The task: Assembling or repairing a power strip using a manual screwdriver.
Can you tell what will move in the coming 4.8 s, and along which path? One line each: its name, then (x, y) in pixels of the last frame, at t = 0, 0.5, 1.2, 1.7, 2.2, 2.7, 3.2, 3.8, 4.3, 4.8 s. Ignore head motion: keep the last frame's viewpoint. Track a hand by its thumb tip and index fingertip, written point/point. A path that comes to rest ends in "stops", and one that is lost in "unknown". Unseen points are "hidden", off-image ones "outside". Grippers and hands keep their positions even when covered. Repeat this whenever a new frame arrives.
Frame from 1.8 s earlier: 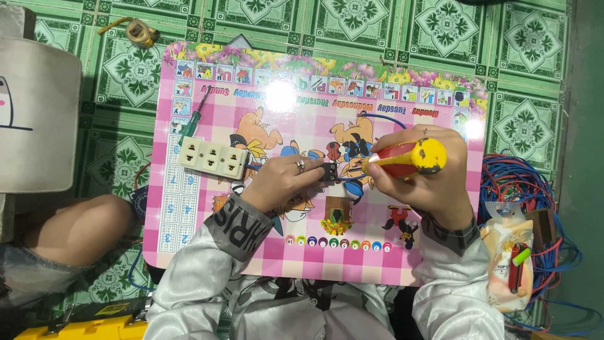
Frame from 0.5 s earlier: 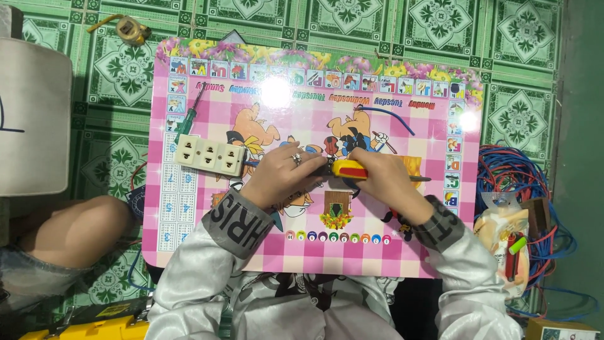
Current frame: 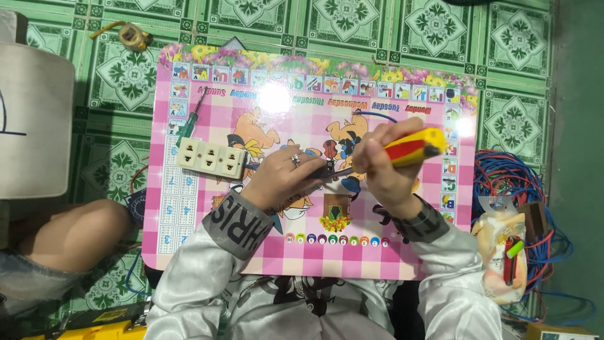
yellow and red screwdriver: (401, 151) (387, 154) (362, 155) (370, 166) (359, 161) (356, 178) (361, 178) (358, 169) (355, 170) (352, 168)
right hand: (369, 144)/(386, 144) (356, 152)/(371, 146) (349, 168)/(368, 135) (361, 181)/(391, 134) (379, 175)/(372, 132) (372, 191)/(370, 168) (356, 187)/(379, 164) (372, 184)/(391, 154) (358, 193)/(380, 154) (370, 183)/(363, 151)

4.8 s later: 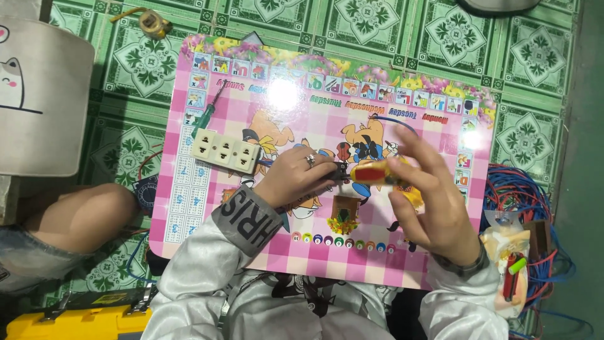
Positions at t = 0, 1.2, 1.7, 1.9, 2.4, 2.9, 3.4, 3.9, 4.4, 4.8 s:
yellow and red screwdriver: (374, 173) (383, 184) (387, 169) (384, 182) (383, 183) (379, 196) (383, 173) (376, 192) (385, 172) (405, 190)
right hand: (391, 190)/(387, 157) (385, 195)/(387, 175) (377, 182)/(412, 137) (397, 197)/(391, 162) (368, 190)/(409, 167) (371, 211)/(375, 187) (377, 187)/(397, 155) (372, 208)/(374, 183) (374, 181)/(403, 152) (389, 193)/(413, 167)

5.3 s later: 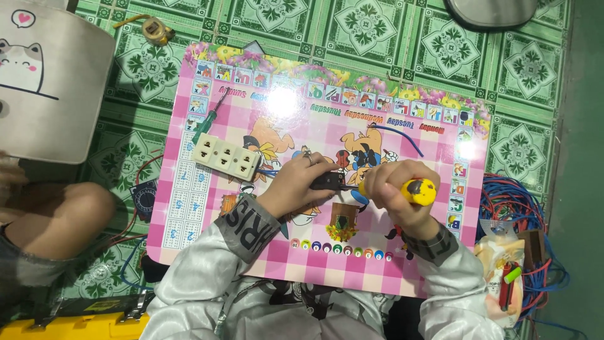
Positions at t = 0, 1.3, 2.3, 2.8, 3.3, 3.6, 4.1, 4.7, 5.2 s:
yellow and red screwdriver: (396, 189) (379, 212) (375, 199) (380, 204) (388, 204) (394, 193) (519, 189) (404, 139) (400, 149)
small black circuit breaker: (328, 180) (328, 189) (332, 190) (332, 190) (333, 189) (332, 191) stops
short blue wire: (401, 133) (401, 133) (401, 133) (401, 133) (401, 133) (401, 133) (401, 133) (388, 129) (383, 139)
short blue wire: (352, 188) (395, 172) (388, 174) (389, 179) (392, 176) (385, 181) (377, 188) (375, 189) (380, 192)
left hand: (333, 192)/(336, 167) (333, 203)/(334, 179) (338, 204)/(329, 179) (337, 202)/(332, 178) (338, 202)/(334, 179) (338, 204)/(332, 181) (336, 207)/(327, 180) (338, 203)/(331, 182) (344, 206)/(333, 181)
right hand: (380, 193)/(386, 198) (365, 242)/(367, 239) (351, 214)/(357, 214) (351, 210)/(359, 213) (362, 208)/(368, 210) (365, 203)/(371, 203) (465, 169)/(482, 166) (395, 148)/(399, 133) (392, 155)/(398, 140)

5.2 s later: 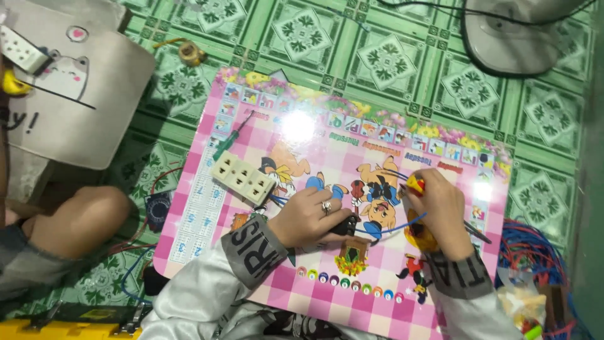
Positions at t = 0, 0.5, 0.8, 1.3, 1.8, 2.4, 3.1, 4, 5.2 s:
yellow and red screwdriver: (415, 186) (418, 198) (420, 224) (390, 228) (404, 232) (405, 228) (397, 238) (381, 227) (410, 205)
small black circuit breaker: (344, 226) (344, 226) (340, 208) (341, 203) (343, 200) (342, 200) (343, 200) (339, 212) (334, 214)
short blue wire: (398, 175) (402, 185) (386, 200) (367, 208) (373, 213) (374, 212) (365, 218) (360, 213) (355, 207)
short blue wire: (394, 229) (389, 219) (380, 187) (368, 175) (373, 174) (375, 176) (377, 177) (368, 204) (359, 216)
left hand: (356, 239)/(346, 212) (354, 240)/(347, 212) (351, 222)/(342, 198) (343, 203)/(344, 193) (339, 198)/(344, 196) (341, 198)/(344, 196) (349, 196)/(346, 194) (351, 223)/(344, 202) (345, 228)/(341, 203)
right hand: (407, 191)/(414, 177) (413, 199)/(412, 184) (405, 214)/(407, 200) (387, 213)/(380, 207) (392, 221)/(389, 212) (392, 216)/(391, 212) (393, 236)/(386, 223) (372, 214)/(374, 216) (400, 195)/(398, 197)

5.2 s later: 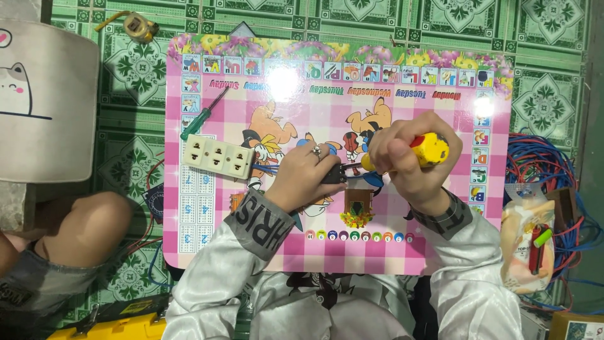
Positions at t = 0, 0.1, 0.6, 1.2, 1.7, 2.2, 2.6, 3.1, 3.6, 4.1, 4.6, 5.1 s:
yellow and red screwdriver: (408, 156) (408, 156) (405, 161) (380, 173) (396, 189) (380, 150) (376, 170) (381, 160) (387, 151) (373, 170) (374, 171) (381, 170)
right hand: (396, 147)/(395, 149) (396, 147)/(394, 150) (388, 157)/(390, 157) (348, 176)/(366, 164) (375, 207)/(377, 201) (359, 162)/(394, 114) (366, 177)/(375, 151) (362, 172)/(378, 143) (376, 163)/(381, 132) (398, 179)/(386, 132) (388, 179)/(381, 151) (387, 180)/(388, 156)

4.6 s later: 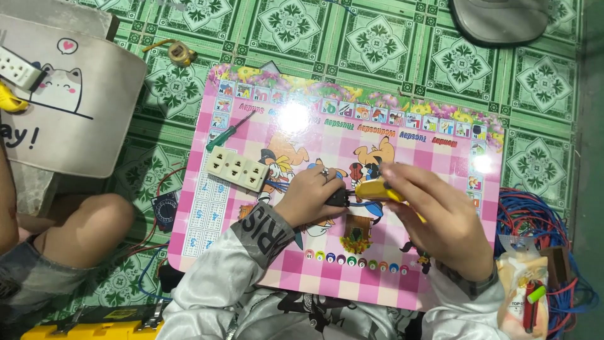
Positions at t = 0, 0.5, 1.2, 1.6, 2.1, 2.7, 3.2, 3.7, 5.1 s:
right hand: (391, 200)/(387, 175) (390, 202)/(393, 179) (382, 191)/(395, 165) (383, 205)/(391, 179) (386, 192)/(398, 172) (380, 190)/(394, 164) (375, 210)/(396, 181) (375, 209)/(375, 181) (393, 217)/(390, 195)

